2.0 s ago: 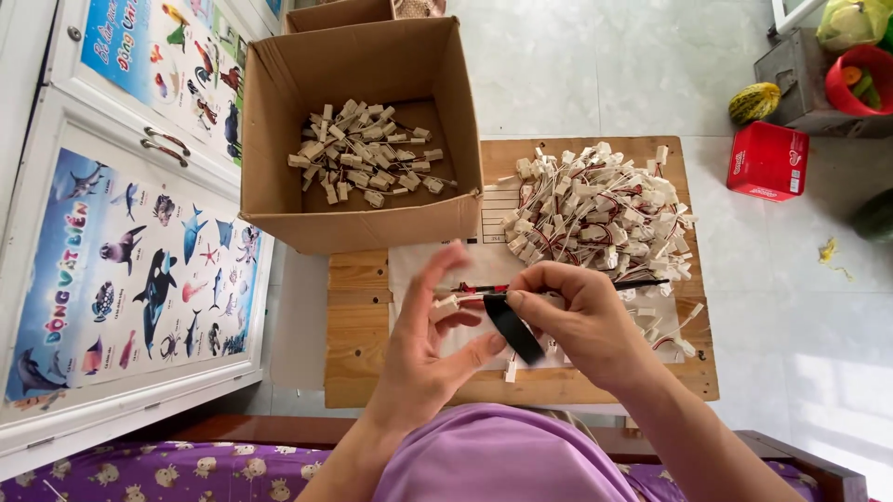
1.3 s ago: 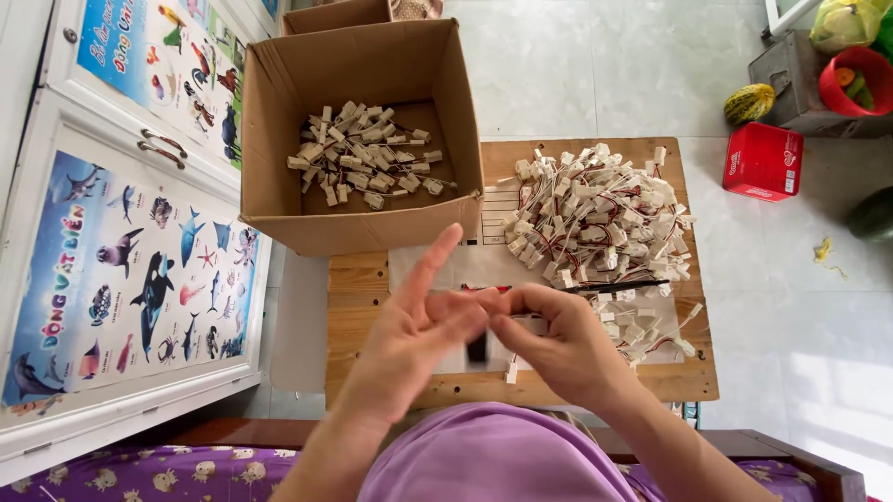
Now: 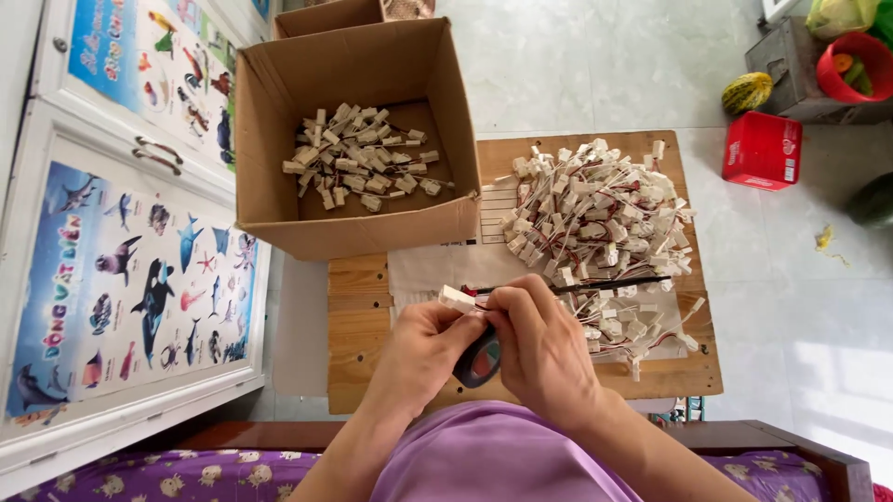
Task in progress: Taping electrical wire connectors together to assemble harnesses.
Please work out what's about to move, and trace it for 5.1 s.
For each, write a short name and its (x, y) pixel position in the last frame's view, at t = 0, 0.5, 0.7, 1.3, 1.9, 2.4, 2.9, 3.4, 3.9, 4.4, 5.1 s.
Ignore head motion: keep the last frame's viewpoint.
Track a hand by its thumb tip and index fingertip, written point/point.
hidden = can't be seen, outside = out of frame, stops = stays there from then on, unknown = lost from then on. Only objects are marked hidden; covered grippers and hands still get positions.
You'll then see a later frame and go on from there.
black electrical tape roll: (479, 358) (428, 286) (435, 273) (249, 155) (310, 245) (479, 338) (493, 316) (498, 315) (485, 314) (473, 334) (485, 343)
wire harness with white connectors: (483, 307) (481, 303) (479, 298) (322, 165) hidden hidden hidden hidden hidden hidden hidden
wire harness with white connectors: hidden hidden hidden (523, 343) (496, 286) (507, 288) (498, 289) (500, 290) (513, 260) (482, 282) (480, 297)
left hand: (482, 317)/(496, 326) (451, 301)/(447, 269) (464, 292)/(446, 249) (298, 146)/(252, 137) (337, 255)/(309, 218) (475, 333)/(426, 263) (492, 306)/(431, 254) (490, 289)/(433, 242) (494, 337)/(479, 333) (489, 349)/(473, 346) (486, 342)/(491, 347)
right hand: (492, 316)/(493, 302) (497, 305)/(481, 296) (494, 321)/(489, 315) (527, 315)/(507, 304) (502, 292)/(488, 272) (505, 299)/(496, 282) (510, 297)/(506, 286) (507, 298)/(509, 291) (530, 270)/(530, 270) (495, 284)/(498, 280) (501, 306)/(497, 300)

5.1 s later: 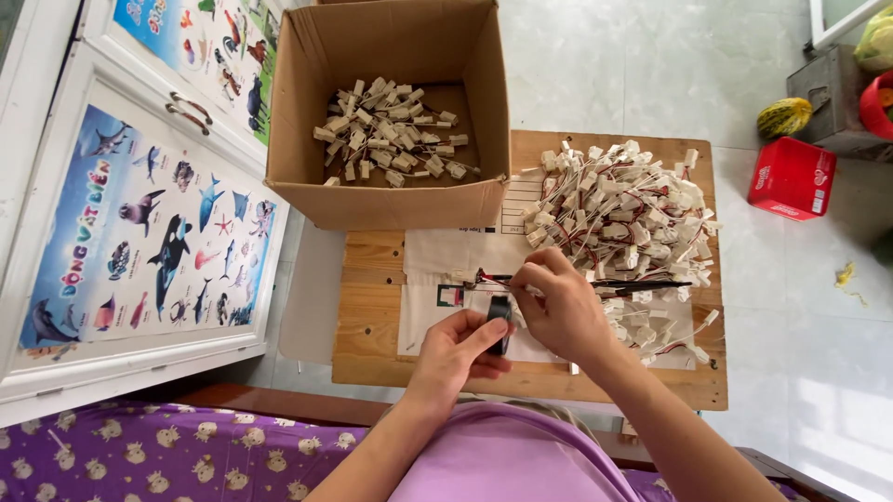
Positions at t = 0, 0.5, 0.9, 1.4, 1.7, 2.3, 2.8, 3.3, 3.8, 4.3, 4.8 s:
black electrical tape roll: (498, 325) (497, 306) (503, 297) (498, 258) (505, 261) (497, 272) (511, 271) (485, 323) (485, 397) (463, 260) (382, 247)
wire harness with white connectors: (498, 279) (499, 278) (496, 265) (490, 278) (494, 290) (492, 300) (497, 281) (492, 308) (472, 365) (505, 291) (447, 169)
left hand: (500, 323)/(503, 330) (500, 290)/(502, 306) (503, 267)/(515, 287) (481, 288)/(509, 312) (497, 280)/(506, 268) (479, 286)/(483, 259) (496, 308)/(478, 246) (496, 320)/(500, 266) (502, 351)/(508, 358) (492, 293)/(477, 230) (412, 256)/(390, 229)
right hand: (518, 291)/(514, 285) (520, 291)/(512, 282) (520, 282)/(515, 272) (522, 281)/(522, 274) (518, 311)/(515, 302) (515, 309)/(520, 308) (526, 300)/(524, 300) (499, 306)/(496, 288) (494, 340)/(485, 319) (514, 311)/(508, 303) (453, 194)/(446, 149)

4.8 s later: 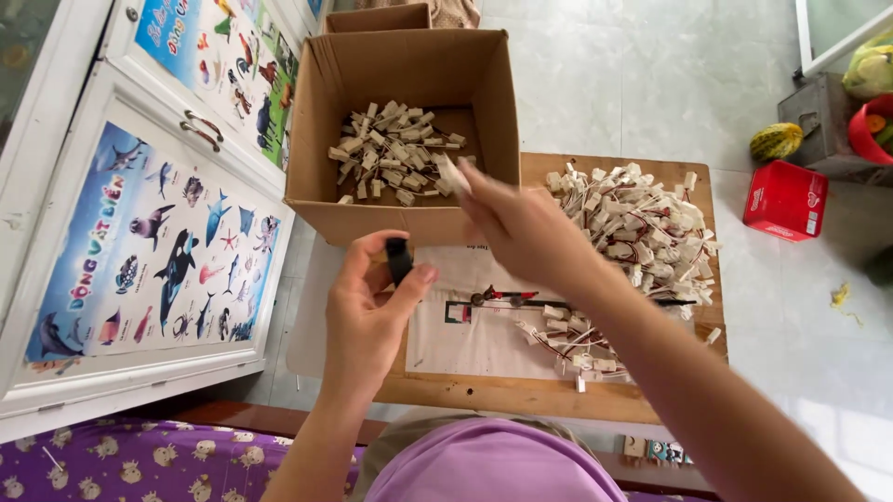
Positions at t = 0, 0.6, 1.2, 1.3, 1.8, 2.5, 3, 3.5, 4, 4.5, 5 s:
black electrical tape roll: (399, 262) (429, 287) (418, 297) (430, 305) (515, 332) (510, 315) (527, 269) (518, 318) (517, 308) (515, 295) (517, 351)
wire harness with white connectors: hidden (542, 329) (497, 293) (489, 298) (514, 295) (516, 288) (518, 298) (542, 300) (517, 321) (525, 304) (524, 311)
left hand: (429, 271)/(407, 244) (446, 296)/(437, 269) (436, 306)/(427, 278) (440, 310)/(438, 283) (517, 331)/(458, 265) (508, 284)/(461, 236) (493, 295)/(525, 309) (505, 308)/(517, 265) (456, 268)/(500, 255) (522, 324)/(511, 301) (519, 321)/(525, 311)
right hand: (467, 211)/(461, 167) (548, 333)/(550, 332) (503, 294)/(503, 291) (501, 298)/(501, 293) (528, 302)/(527, 298) (524, 309)/(525, 304) (547, 308)/(545, 307) (546, 308)/(541, 308) (540, 329)/(533, 321) (534, 320)/(537, 318) (536, 314)/(533, 299)

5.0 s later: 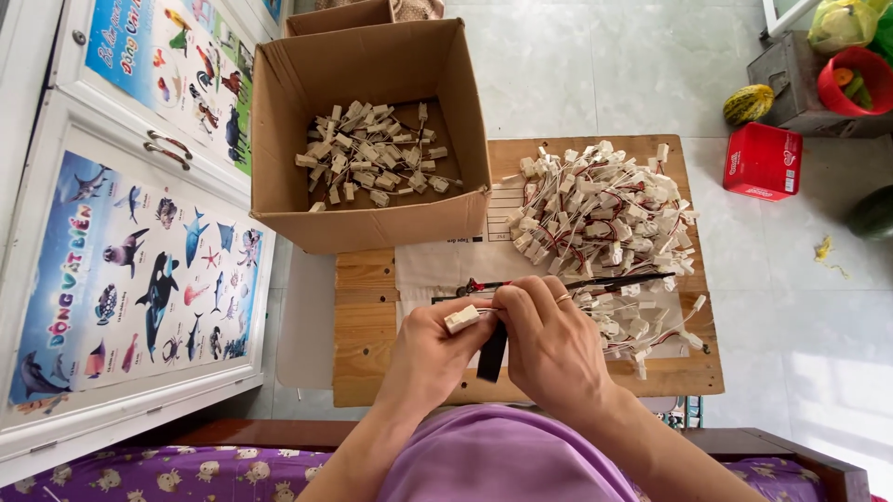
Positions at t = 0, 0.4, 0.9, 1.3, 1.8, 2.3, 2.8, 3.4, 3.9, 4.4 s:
black electrical tape roll: (493, 350) (498, 374) (424, 365) (312, 238) (352, 230) (417, 234) (390, 233) (377, 269) (383, 276) (393, 285)
wire harness with white connectors: (491, 311) (521, 311) (452, 202) (389, 253) (425, 259) (480, 258) (454, 220) (421, 119) stops
left hand: (491, 320)/(497, 308) (499, 336)/(512, 339) (404, 331)/(422, 331) (328, 239)/(312, 215) (377, 233)/(355, 211) (450, 241)/(419, 215) (411, 230)/(386, 211) (379, 263)/(367, 247) (388, 277)/(380, 258) (397, 281)/(392, 265)
right hand: (505, 312)/(499, 298) (541, 310)/(538, 298) (451, 210)/(450, 216) (381, 273)/(380, 257) (414, 270)/(427, 260) (480, 269)/(493, 267) (476, 226)/(467, 217) (568, 182)/(553, 169) (572, 178)/(567, 175) (572, 175)/(564, 169)

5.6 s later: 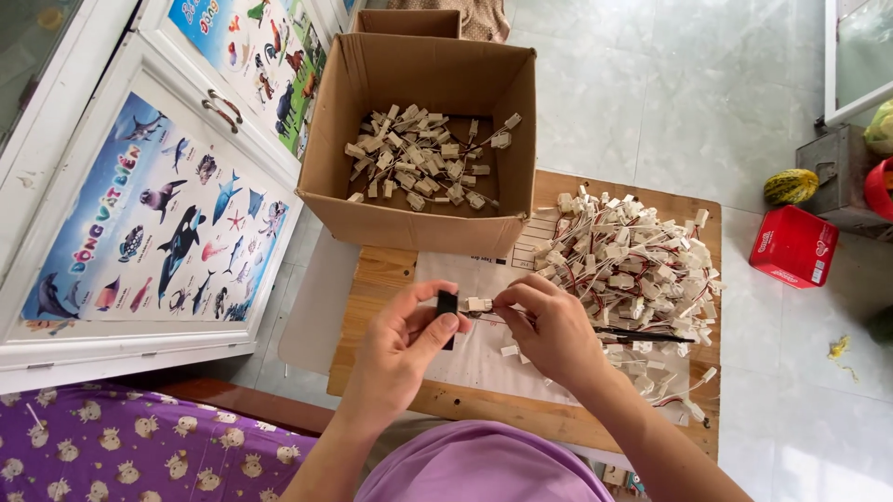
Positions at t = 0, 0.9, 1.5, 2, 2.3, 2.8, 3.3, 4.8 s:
black electrical tape roll: (446, 318) (499, 360) (510, 330) (511, 335) (520, 295) (527, 339) (511, 353) (507, 391)
wire harness with white connectors: (488, 307) (505, 309) (514, 307) (514, 312) (503, 320) (503, 340) (494, 334) (505, 351)
left hand: (450, 317)/(454, 290) (499, 353)/(452, 276) (510, 309)/(457, 255) (500, 319)/(465, 266) (507, 331)/(523, 340) (500, 351)/(521, 316) (509, 378)/(514, 309) (517, 390)/(546, 331)
right hand: (500, 308)/(498, 303) (519, 321)/(522, 316) (527, 323)/(526, 311) (529, 317)/(530, 306) (535, 334)/(529, 323) (531, 345)/(526, 345) (536, 340)/(528, 333) (536, 371)/(537, 355)

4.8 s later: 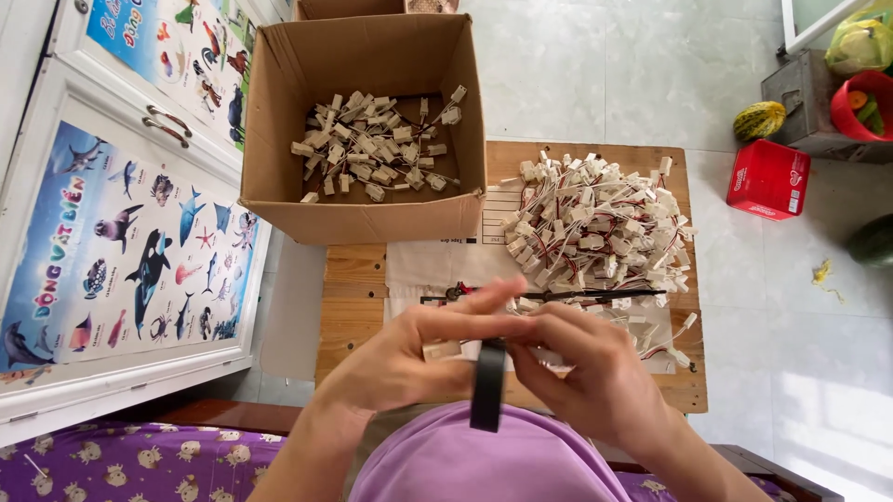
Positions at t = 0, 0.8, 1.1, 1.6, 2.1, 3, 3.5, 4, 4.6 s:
black electrical tape roll: (488, 385) (479, 339) (467, 373) (444, 292) (451, 287) (310, 224) (338, 278) (435, 341) (491, 324)
wire harness with white connectors: (481, 344) (480, 316) (480, 335) (475, 336) (486, 313) hidden hidden hidden hidden
wire harness with white connectors: hidden hidden hidden hidden hidden (544, 291) (481, 293) (469, 299) (495, 298)
left hand: (496, 383)/(520, 318) (484, 351)/(483, 288) (474, 347)/(482, 351) (451, 319)/(445, 283) (478, 305)/(459, 268) (337, 228)/(315, 206) (353, 284)/(334, 260) (441, 337)/(444, 309) (491, 313)/(430, 262)
right hand: (517, 359)/(515, 343) (498, 337)/(497, 305) (493, 340)/(494, 334) (494, 340)/(478, 337) (481, 349)/(485, 324) (549, 308)/(547, 294) (488, 298)/(484, 287) (492, 304)/(474, 302) (510, 313)/(506, 299)

